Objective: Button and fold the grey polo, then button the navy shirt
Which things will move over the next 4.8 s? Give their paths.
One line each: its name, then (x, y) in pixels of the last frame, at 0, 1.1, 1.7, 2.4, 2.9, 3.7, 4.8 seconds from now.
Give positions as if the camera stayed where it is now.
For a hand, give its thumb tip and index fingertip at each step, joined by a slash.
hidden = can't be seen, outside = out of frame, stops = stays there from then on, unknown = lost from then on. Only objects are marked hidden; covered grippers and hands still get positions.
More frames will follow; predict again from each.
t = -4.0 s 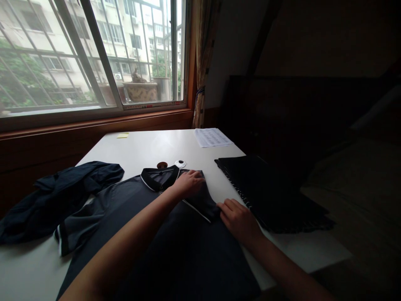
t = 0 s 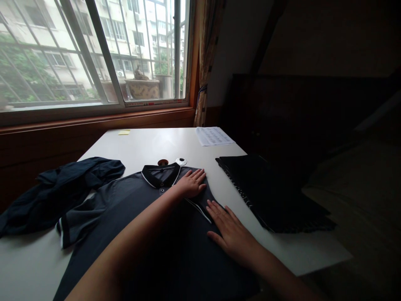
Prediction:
grey polo shirt with white trim: (160, 245) (165, 248) (169, 243) (181, 233) (180, 233) (179, 236) (176, 234)
left hand: (205, 186)/(206, 174) (143, 189)/(147, 182) (147, 178)/(145, 170) (160, 174)/(159, 165) (115, 192)/(116, 177) (106, 189)/(102, 182) (122, 221)/(127, 213)
right hand: (209, 233)/(205, 208) (192, 199)/(190, 184) (180, 179)/(182, 169) unknown

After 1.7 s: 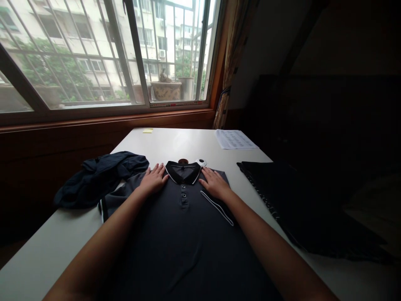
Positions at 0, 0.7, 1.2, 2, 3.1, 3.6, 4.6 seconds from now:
grey polo shirt with white trim: (187, 241) (198, 233) (198, 233) (198, 235) (196, 232) stops
left hand: (168, 175)/(166, 167) (181, 172)/(179, 164) (142, 184)/(143, 171) (136, 180)/(131, 174) (147, 211)/(152, 205) (135, 211)/(144, 206) (143, 207)/(148, 207)

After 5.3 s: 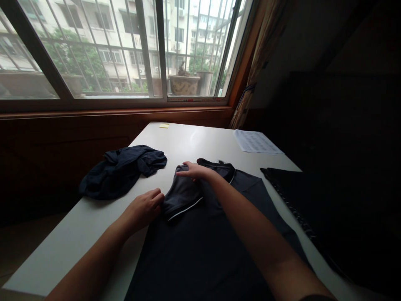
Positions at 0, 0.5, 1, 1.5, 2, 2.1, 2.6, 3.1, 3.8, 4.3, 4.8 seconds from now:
left hand: (156, 205)/(161, 205) (161, 207)/(169, 206) (164, 214)/(168, 214) (158, 203)/(164, 201) (156, 203)/(158, 203) (157, 204)/(159, 204) (157, 206)/(160, 205) (174, 222)/(183, 206) (181, 222)/(188, 207) (180, 225)/(185, 202) (183, 236)/(190, 207)
right hand: (177, 175)/(183, 164) (188, 192)/(191, 169) (196, 195)/(188, 172) (186, 176)/(184, 168) (179, 166)/(183, 158) (178, 166)/(183, 157) (179, 165)/(180, 158) (177, 181)/(175, 177) (175, 177)/(175, 165) (177, 187)/(176, 174) (175, 179)/(175, 167)

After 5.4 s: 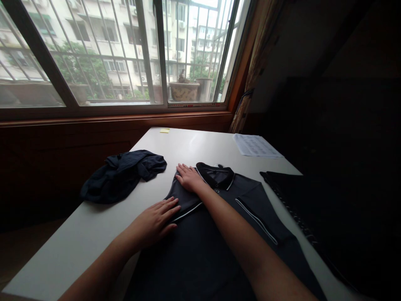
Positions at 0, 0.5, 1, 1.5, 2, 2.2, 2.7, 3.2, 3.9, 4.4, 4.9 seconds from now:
grey polo shirt with white trim: (214, 245) (215, 242) (214, 240) (214, 241) (214, 246) (216, 247) (217, 248) (214, 250) (213, 248) (211, 251) (213, 254)
left hand: (174, 227)/(182, 209) (173, 239)/(187, 220) (169, 221)/(181, 216) (165, 212)/(171, 211) (166, 212)/(173, 213) (165, 213)/(169, 217) (159, 219)/(161, 221) (177, 208)/(181, 206) (185, 186)/(185, 175) (179, 186)/(178, 174) (179, 175)/(179, 167)
right hand: (176, 176)/(176, 167) (178, 169)/(180, 164) (179, 167)/(181, 163) (184, 165)/(181, 163) (213, 177)/(204, 172) (248, 197)/(239, 188) (250, 211)/(249, 197) (246, 214)/(242, 199) (263, 210)/(257, 202) (257, 206)/(255, 197) (278, 240)/(276, 220)

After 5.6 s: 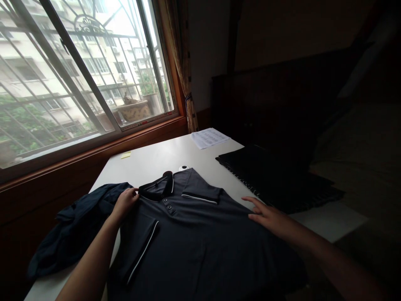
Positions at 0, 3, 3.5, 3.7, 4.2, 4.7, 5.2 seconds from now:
grey polo shirt with white trim: (199, 244) (204, 246) (202, 244) (202, 242) (194, 219) (193, 208) (194, 208)
left hand: (138, 194)/(140, 191) (96, 242)/(100, 223) (149, 194)/(152, 191) (146, 193)/(147, 192) (136, 180)/(138, 180) (134, 174)/(134, 175) (134, 176)/(134, 177)
right hand: (250, 214)/(242, 199) (247, 181)/(238, 170) (266, 192)/(255, 182) (263, 185)/(255, 176) (230, 156)/(227, 149) (215, 145)/(212, 142) (217, 149)/(213, 146)

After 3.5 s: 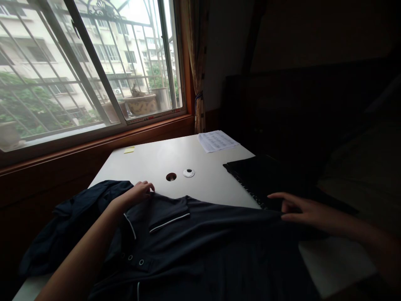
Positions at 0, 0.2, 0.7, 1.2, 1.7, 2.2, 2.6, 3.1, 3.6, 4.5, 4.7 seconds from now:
grey polo shirt with white trim: (204, 261) (204, 258) (197, 229) (196, 216) (196, 216) (196, 216) (197, 218) (196, 217) stops
left hand: (151, 196)/(154, 192) (148, 194)/(149, 193) (139, 179)/(141, 179) (137, 172)/(137, 173) (136, 174)/(136, 174) (154, 176)/(155, 170) (166, 182)/(165, 174) (144, 176)/(145, 170) (144, 175)/(139, 175) (130, 168)/(126, 169) (125, 170)/(122, 171)
right hand: (282, 215)/(268, 199) (279, 205)/(268, 192) (242, 166)/(237, 158) (225, 151)/(222, 147) (226, 155)/(221, 151) (212, 162)/(210, 158) (202, 173)/(203, 166) (219, 161)/(219, 158) (222, 162)/(223, 161) (235, 148)/(236, 148) (239, 150)/(240, 149)

